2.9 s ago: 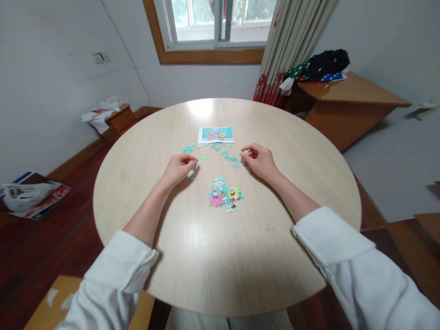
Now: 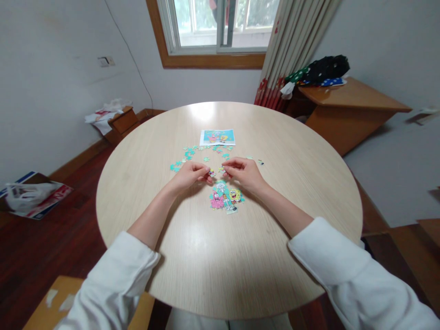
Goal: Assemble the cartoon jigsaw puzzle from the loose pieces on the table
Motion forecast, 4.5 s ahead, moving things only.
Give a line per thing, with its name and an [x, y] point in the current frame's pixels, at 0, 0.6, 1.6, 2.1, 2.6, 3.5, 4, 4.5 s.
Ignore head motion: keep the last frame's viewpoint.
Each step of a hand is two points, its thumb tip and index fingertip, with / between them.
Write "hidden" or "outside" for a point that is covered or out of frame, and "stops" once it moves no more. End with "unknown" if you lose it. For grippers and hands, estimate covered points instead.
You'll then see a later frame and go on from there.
right hand: [222, 168]/[223, 167] [218, 170]/[222, 169] [218, 173]/[222, 171] [218, 174]/[222, 171] [218, 173]/[222, 170] [219, 171]/[222, 168] [216, 174]/[220, 170] [216, 175]/[219, 171]

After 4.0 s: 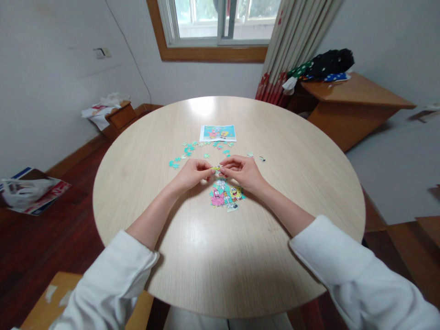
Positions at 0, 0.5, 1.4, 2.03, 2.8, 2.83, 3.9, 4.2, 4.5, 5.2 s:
yellow patterned puzzle piece: [218, 169] [218, 170] [217, 171] [217, 173] [217, 175] stops
left hand: [216, 172]/[212, 176] [216, 172]/[213, 178] [213, 169]/[204, 180] stops
right hand: [216, 171]/[220, 166] [216, 172]/[220, 167] [218, 173]/[218, 169] [218, 174]/[218, 173] [219, 175]/[219, 174] [218, 176]/[219, 174] [216, 184]/[213, 174] [215, 184]/[212, 176] stops

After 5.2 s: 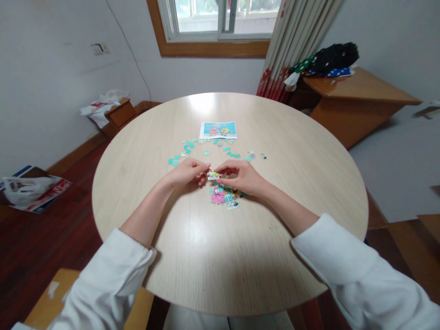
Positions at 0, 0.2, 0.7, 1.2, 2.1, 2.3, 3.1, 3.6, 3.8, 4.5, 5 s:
white and yellow patterned puzzle piece: [211, 175] [212, 177] [216, 204] [219, 210] stops
yellow patterned puzzle piece: [217, 175] [217, 177] [221, 203] [225, 207] stops
left hand: [213, 166]/[202, 179] [210, 162]/[209, 174] [208, 158]/[207, 172] [206, 159]/[207, 173] [207, 160]/[207, 174] [208, 160]/[207, 174] [208, 161]/[207, 174] [207, 162]/[208, 174] [206, 162]/[207, 174] [206, 162]/[206, 174] [207, 172]/[204, 172]
right hand: [215, 181]/[211, 176] [216, 182]/[213, 177] [223, 209]/[216, 202] [228, 212]/[220, 206] [228, 215]/[220, 207] [225, 210]/[221, 208] [228, 201]/[221, 211] [229, 202]/[218, 214] [231, 200]/[222, 212] [236, 190]/[226, 201] [247, 171]/[237, 175]

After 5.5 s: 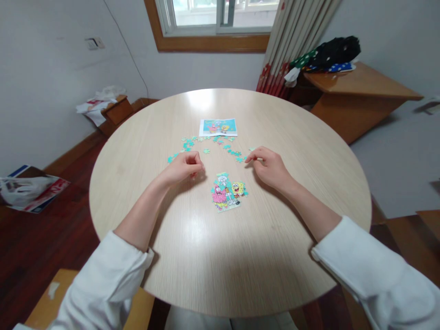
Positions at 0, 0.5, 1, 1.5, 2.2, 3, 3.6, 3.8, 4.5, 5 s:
turquoise puzzle piece: [248, 158] [248, 158] [248, 158] [247, 157] [245, 157] [244, 157] [243, 157] [242, 158] stops
left hand: [203, 171]/[197, 170] [194, 154]/[186, 155] [175, 148]/[166, 152] [179, 150]/[171, 153] [181, 150]/[172, 154] [182, 152]/[174, 154] stops
right hand: [256, 164]/[246, 165] [265, 155]/[255, 155] [274, 150]/[262, 149] [242, 157]/[235, 154] [245, 156]/[241, 159] [243, 159]/[244, 158] [244, 158]/[242, 157] [242, 160]/[241, 158] [239, 158]/[239, 160] [238, 157]/[239, 159]

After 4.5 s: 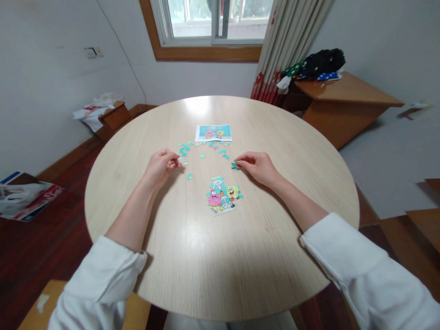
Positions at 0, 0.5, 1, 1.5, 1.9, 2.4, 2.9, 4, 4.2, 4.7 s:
turquoise puzzle piece: [234, 164] [233, 164] [232, 166] [232, 166] [231, 166] [230, 169] [230, 170] [209, 174] stops
left hand: [179, 157]/[171, 160] [181, 157]/[173, 160] [182, 159]/[174, 161] [184, 160]/[176, 161] [183, 159]/[175, 161] [189, 162]/[179, 164] [188, 158]/[180, 163] [206, 172]/[204, 170] stops
right hand: [233, 162]/[234, 164] [233, 161]/[234, 163] [231, 163]/[233, 166] [231, 164]/[233, 167] [231, 164]/[235, 165] [230, 168]/[228, 166] [232, 167]/[227, 165] [207, 174]/[213, 173] [206, 174]/[212, 173] [208, 174]/[208, 169]

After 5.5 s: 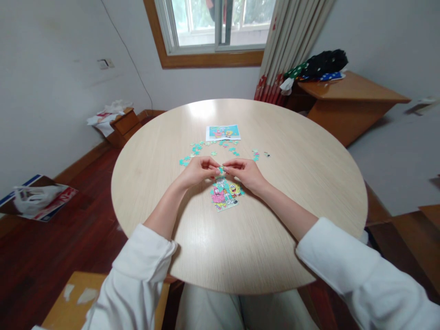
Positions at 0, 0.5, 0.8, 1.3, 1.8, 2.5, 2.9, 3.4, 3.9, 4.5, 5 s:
turquoise puzzle piece: [221, 171] [223, 173] [223, 174] [235, 166] [234, 165] [243, 175] [244, 171] [244, 174] [245, 177] [246, 180] [248, 183]
left hand: [221, 174]/[219, 171] [220, 174]/[218, 173] [220, 173]/[219, 172] [218, 167]/[214, 168] [216, 165]/[215, 167] [218, 169]/[218, 171] [216, 168]/[216, 170] [212, 168]/[212, 172] [213, 168]/[212, 171] stops
right hand: [222, 169]/[222, 167] [223, 169]/[222, 167] [223, 171]/[220, 169] [234, 166]/[235, 165] [235, 164]/[233, 163] [241, 175]/[243, 175] [242, 171]/[244, 170] [240, 173]/[242, 171] [241, 176]/[245, 175] [242, 179]/[245, 178] [246, 183]/[246, 181]

